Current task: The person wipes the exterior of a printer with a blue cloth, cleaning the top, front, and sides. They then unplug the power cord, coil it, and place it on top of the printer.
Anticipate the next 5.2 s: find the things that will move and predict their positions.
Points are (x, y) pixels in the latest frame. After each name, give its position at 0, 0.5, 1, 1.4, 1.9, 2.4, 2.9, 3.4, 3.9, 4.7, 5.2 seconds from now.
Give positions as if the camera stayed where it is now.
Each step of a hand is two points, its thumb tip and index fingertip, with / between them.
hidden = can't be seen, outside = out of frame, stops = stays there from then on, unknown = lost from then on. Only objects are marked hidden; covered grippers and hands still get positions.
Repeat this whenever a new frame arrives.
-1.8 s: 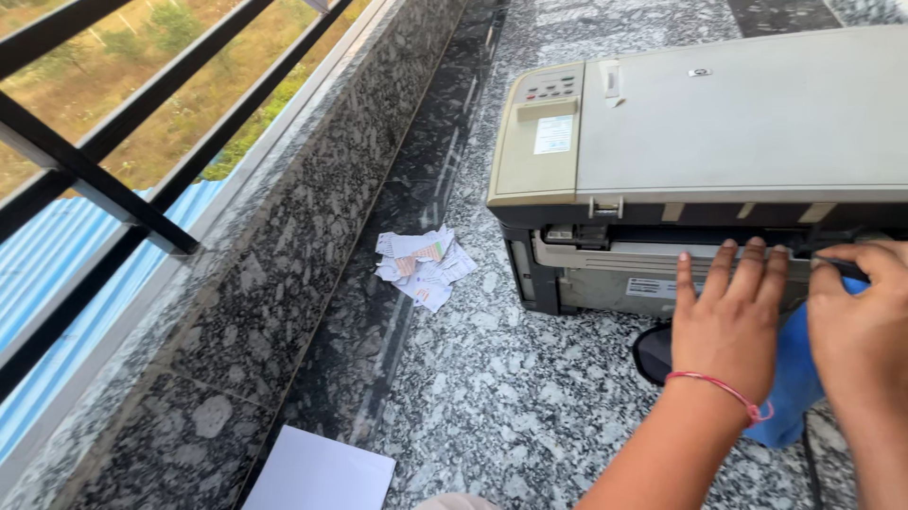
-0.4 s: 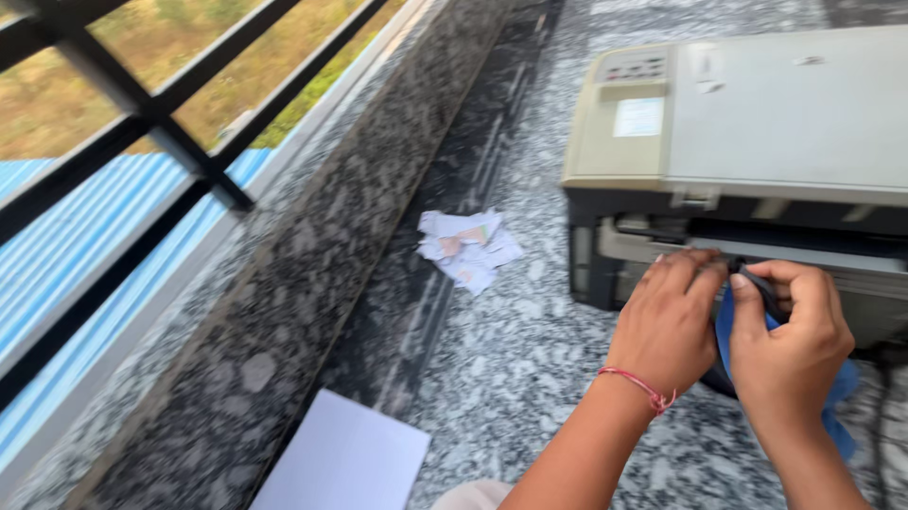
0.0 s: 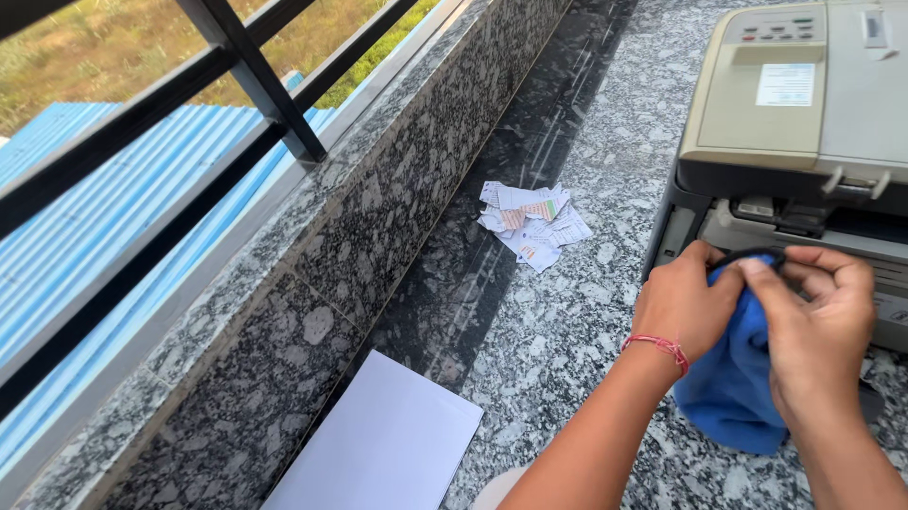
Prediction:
blue and grey cloth: (738, 361) (743, 350) (780, 320) (775, 332) (780, 352) (763, 340) (767, 337) outside outside outside outside
left hand: (743, 265)/(719, 261) (738, 263)/(713, 264) (779, 228)/(770, 239) (788, 234)/(758, 250) (795, 211)/(751, 246) (788, 225)/(745, 244) (772, 254)/(730, 248) outside outside outside outside
right hand: (759, 269)/(796, 258) (787, 278)/(804, 280) unknown

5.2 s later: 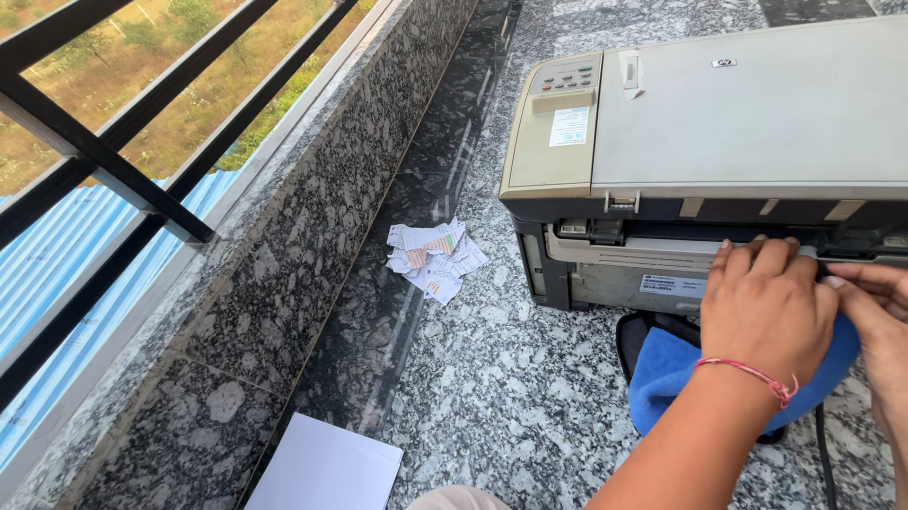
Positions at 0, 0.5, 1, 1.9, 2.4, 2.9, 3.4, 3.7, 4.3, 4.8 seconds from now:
blue and grey cloth: (816, 375) (808, 383) (667, 377) (815, 378) (829, 371) (824, 391) (814, 387) (822, 388) (821, 366) (823, 337)
left hand: (825, 281)/(802, 274) (829, 275)/(801, 275) (812, 264)/(801, 263) (804, 287)/(803, 264) (808, 301)/(838, 263) (821, 292)/(834, 251) (818, 290)/(836, 247) (818, 292)/(838, 254) (804, 299)/(827, 257) (798, 307)/(801, 262)
right hand: (837, 284)/(839, 278) (847, 284)/(834, 279) (825, 287)/(836, 266) (852, 292)/(856, 294) (883, 291)/(874, 292) (844, 291)/(847, 291) (859, 281)/(858, 274) (855, 277)/(856, 276) (859, 262)/(834, 267) (848, 267)/(836, 267)

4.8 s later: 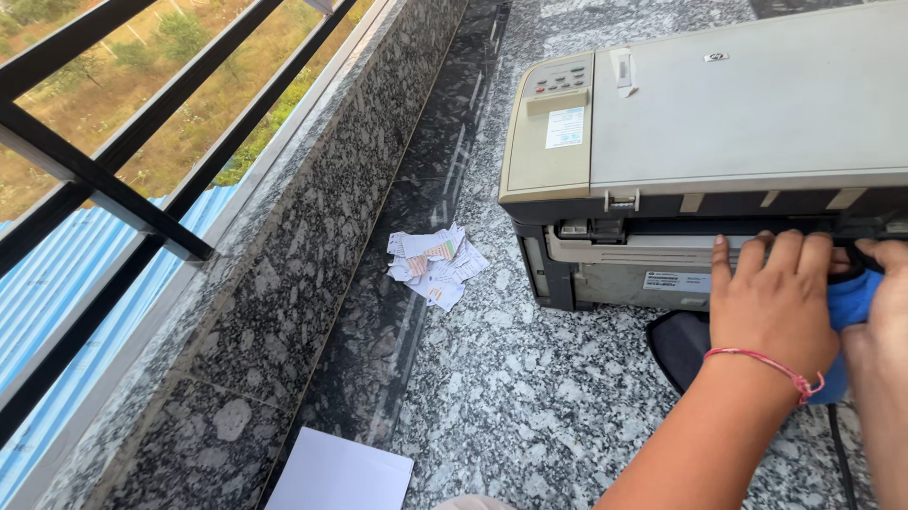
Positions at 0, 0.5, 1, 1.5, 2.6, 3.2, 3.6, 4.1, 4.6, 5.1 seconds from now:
blue and grey cloth: (843, 326) (865, 307) (843, 310) (834, 368) (842, 361) (833, 360) (904, 325) outside outside outside
left hand: (819, 298)/(820, 252) (835, 295)/(834, 247) (822, 289)/(828, 237) (812, 294)/(830, 232) (828, 297)/(837, 233) (864, 305)/(829, 256) outside/(894, 126) outside (857, 96)/(776, 36) (834, 148)/(724, 86)
right hand: (866, 252)/(854, 254) (869, 246)/(853, 247) (874, 243)/(861, 245) (891, 250)/outside (863, 253)/(879, 256) (901, 199)/outside outside outside (897, 124)/outside (877, 92)/outside

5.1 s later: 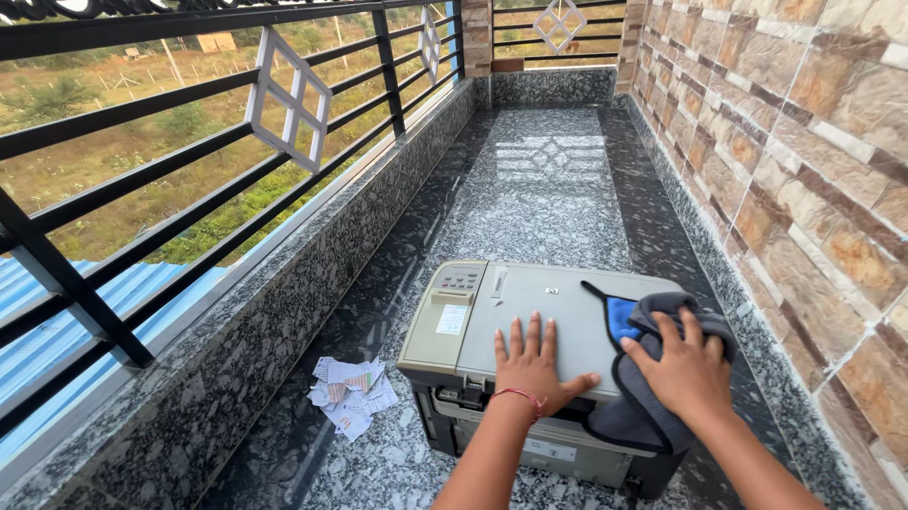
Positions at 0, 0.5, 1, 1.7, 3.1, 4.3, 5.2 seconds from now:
blue and grey cloth: (650, 371) (661, 376) (659, 393) (662, 395) outside outside outside
left hand: (595, 379)/(546, 319) (588, 417)/(554, 321) (581, 417)/(553, 326) (536, 451)/(556, 360) outside outside outside
right hand: (626, 345)/(660, 314) (649, 344)/(692, 323) (661, 372)/(676, 352) (663, 445)/(645, 372) outside outside outside

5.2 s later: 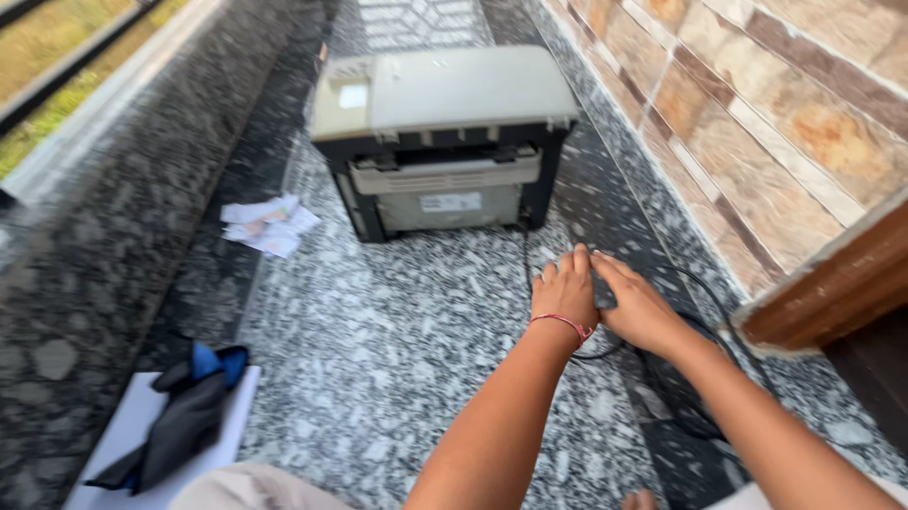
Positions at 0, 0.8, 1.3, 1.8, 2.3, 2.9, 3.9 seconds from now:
black power cord: (667, 361) (690, 312) (676, 314) (584, 369) (483, 381) (415, 335) (416, 348)
left hand: (589, 306)/(575, 245) (636, 328)/(639, 302) (634, 339)/(628, 300) (545, 307)/(522, 284) (433, 316)/(423, 305) (379, 322)/(400, 323) (377, 308)/(391, 318)
right hand: (590, 313)/(592, 255) (645, 334)/(657, 302) (633, 343)/(660, 310) (550, 317)/(557, 295) (467, 341)/(480, 299) (422, 370)/(392, 336) (434, 381)/(477, 328)

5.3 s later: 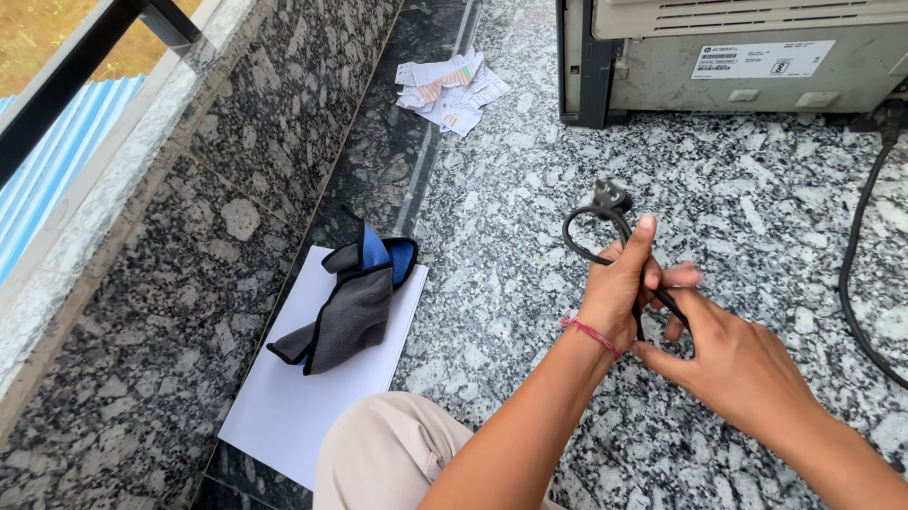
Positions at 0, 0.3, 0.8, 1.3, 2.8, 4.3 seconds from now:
black power cord: (638, 276) (614, 282) (637, 307) (717, 300) (697, 305) (572, 234)
left hand: (641, 219)/(642, 271) (606, 199)/(603, 247) (652, 231)/(621, 276) (746, 341)/(684, 332) (743, 295)/(729, 318) (528, 177)/(530, 187)
right hand: (641, 354)/(675, 312) (666, 361)/(696, 355) (759, 320)/(783, 321) (768, 288)/(800, 236) (785, 244)/(719, 203) (750, 298)/(773, 307)

